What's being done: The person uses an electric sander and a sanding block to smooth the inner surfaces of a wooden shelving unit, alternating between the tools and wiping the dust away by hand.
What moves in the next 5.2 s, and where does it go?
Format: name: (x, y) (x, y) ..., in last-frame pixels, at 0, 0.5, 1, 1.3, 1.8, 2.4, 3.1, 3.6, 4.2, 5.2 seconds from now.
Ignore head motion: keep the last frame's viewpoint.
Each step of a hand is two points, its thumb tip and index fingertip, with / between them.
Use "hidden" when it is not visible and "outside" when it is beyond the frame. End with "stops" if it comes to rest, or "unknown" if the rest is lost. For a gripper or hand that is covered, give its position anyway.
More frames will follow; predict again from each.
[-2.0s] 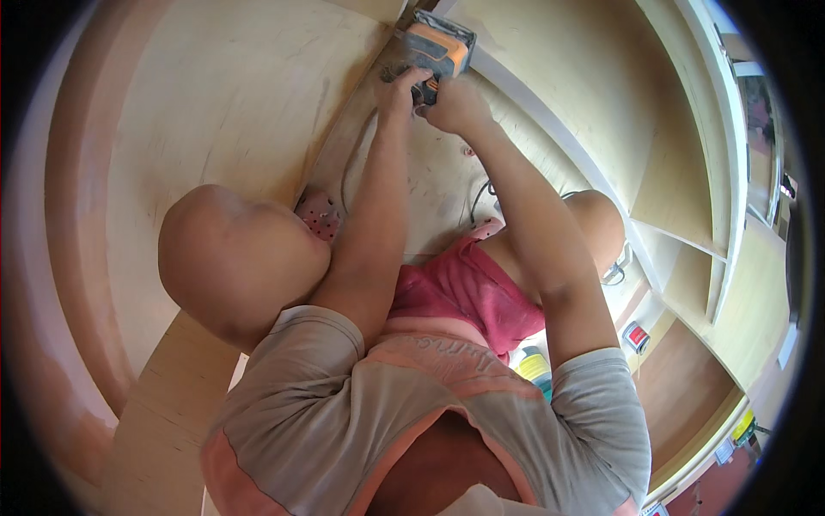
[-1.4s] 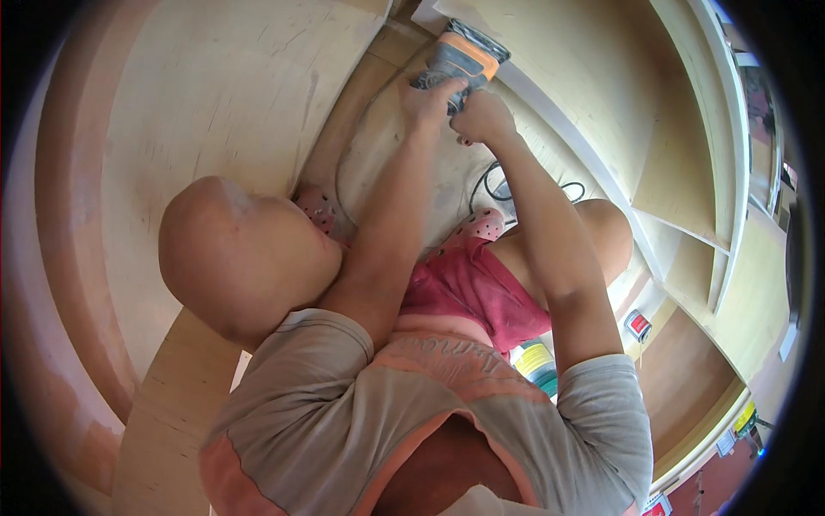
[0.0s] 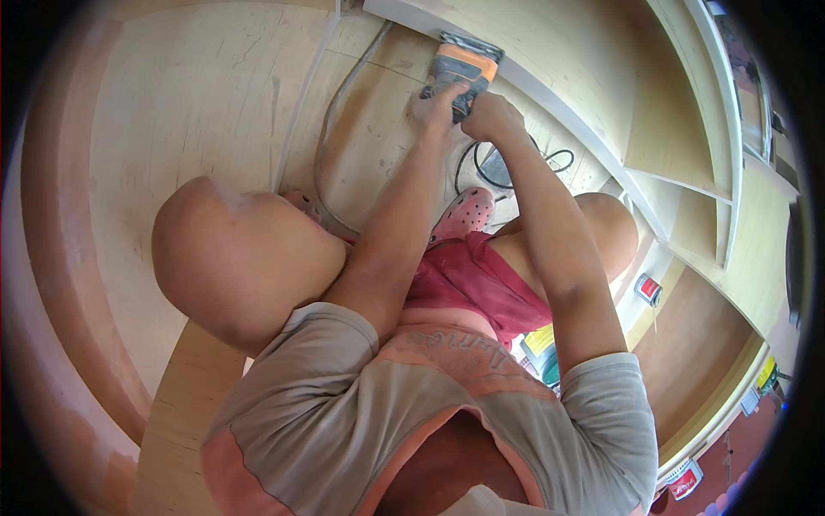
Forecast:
orange and grey electric sander: (462, 74) (463, 74) (445, 59) (427, 50) (388, 23) (388, 17) outside outside outside hidden
left hand: (459, 87)/(452, 86) (459, 86)/(455, 83) (435, 71)/(438, 70) (412, 59)/(414, 55) (378, 36)/(378, 37) (377, 30)/(375, 31) outside/(339, 2) outside outside unknown
right hand: (472, 126)/(477, 118) (466, 127)/(479, 118) (451, 115)/(460, 103) (432, 103)/(442, 102) (378, 84)/(412, 70) (381, 79)/(411, 65) (389, 54)/(421, 42) (401, 26)/(431, 12) outside outside

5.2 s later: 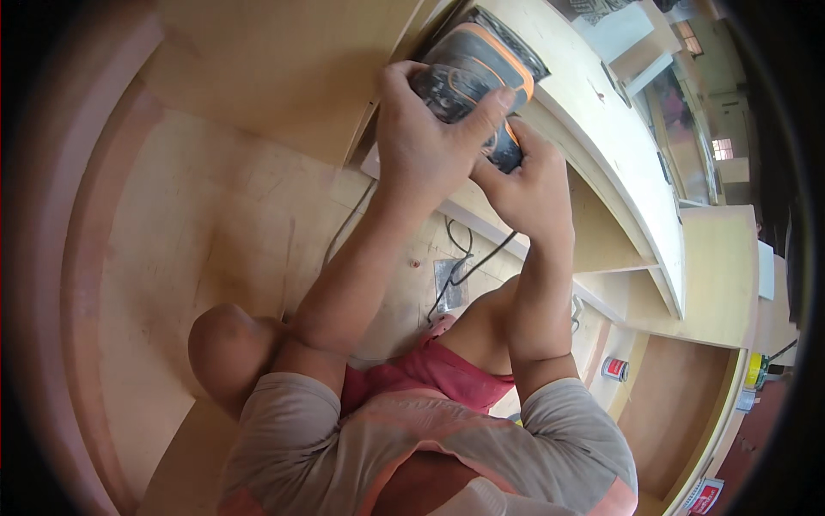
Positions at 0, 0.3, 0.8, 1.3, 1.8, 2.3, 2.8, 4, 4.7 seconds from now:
orange and grey electric sander: (477, 77) (503, 82) (515, 90) (538, 109) (508, 91) (498, 90) (608, 189) (596, 187) (610, 196)
flat grey rectangular sanding block: (449, 284) (449, 284) (449, 284) (449, 284) (449, 284) (449, 284) (449, 284) (410, 262) (448, 163)
left hand: (505, 96)/(424, 74) (537, 123)/(461, 65) (545, 152)/(493, 77) (567, 180)/(513, 102) (531, 132)/(462, 87) (517, 118)/(453, 77) (479, 130)/(472, 118) (391, 256)/(395, 236) (424, 170)/(413, 141)
right hand: (469, 154)/(493, 146) (472, 165)/(494, 141) (464, 148)/(489, 131) (494, 165)/(518, 141) (517, 159)/(531, 148) (503, 147)/(528, 124) (579, 194)/(651, 228) (548, 192)/(624, 215) (581, 200)/(641, 224)

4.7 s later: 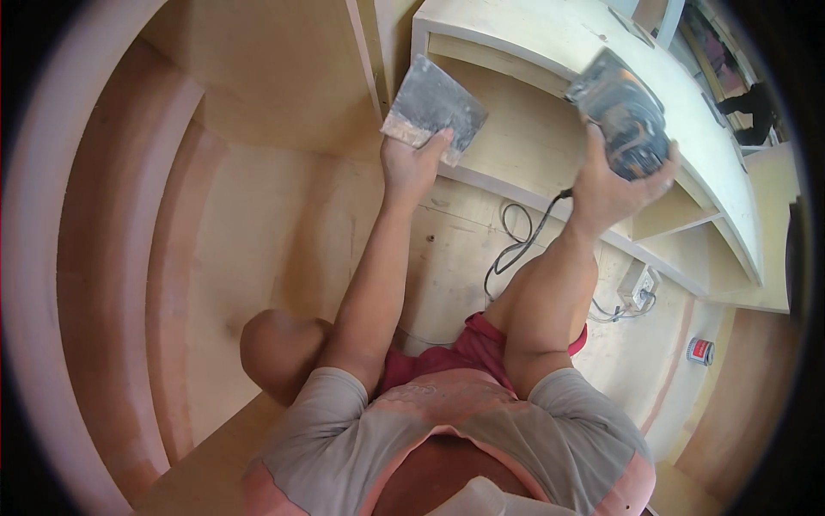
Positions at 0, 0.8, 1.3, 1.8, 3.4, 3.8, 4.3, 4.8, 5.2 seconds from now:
orange and grey electric sander: (621, 114) (490, 76) (467, 70) (655, 140) (666, 166) (618, 123) (494, 83) (485, 57) (446, 43)
flat grey rectangular sanding block: (434, 111) (423, 300) (366, 210) (468, 117) (468, 83) (339, 178) (306, 235) stops
left hand: (447, 134)/(434, 112) (413, 296)/(412, 279) (366, 219)/(366, 204) (439, 130)/(427, 115) (460, 83)/(452, 67) (325, 187)/(323, 174) (323, 195)/(294, 186) (531, 81)/(460, 63) (415, 64)/(434, 57)
right hand: (595, 126)/(664, 135) (450, 113)/(494, 74) (443, 108)/(482, 75) (639, 172)/(708, 185) (657, 199)/(708, 197) (593, 143)/(655, 141) (473, 115)/(494, 78) (498, 89)/(523, 40) (434, 83)/(431, 46)

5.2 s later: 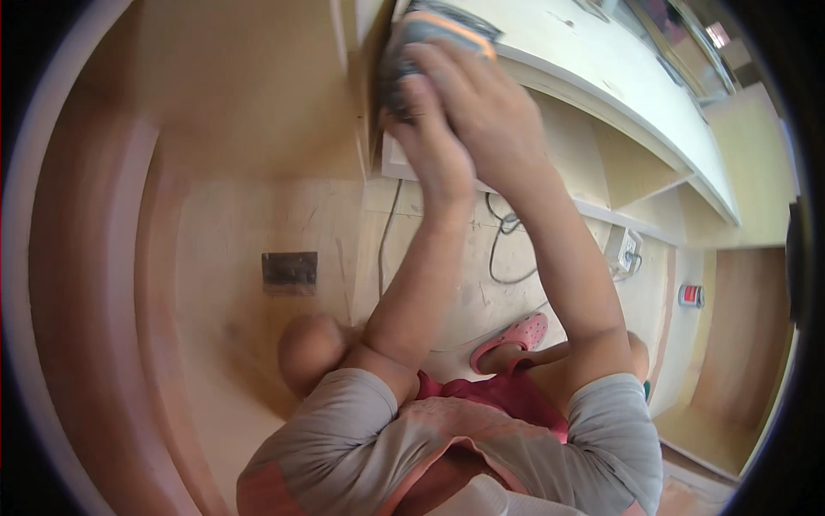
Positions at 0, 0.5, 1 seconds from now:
orange and grey electric sander: (436, 52) (516, 85) (507, 90)
left hand: (408, 80)/(416, 67) (539, 114)/(472, 89) (522, 107)/(445, 92)
right hand: (427, 99)/(422, 57) (509, 119)/(538, 86) (482, 137)/(524, 100)

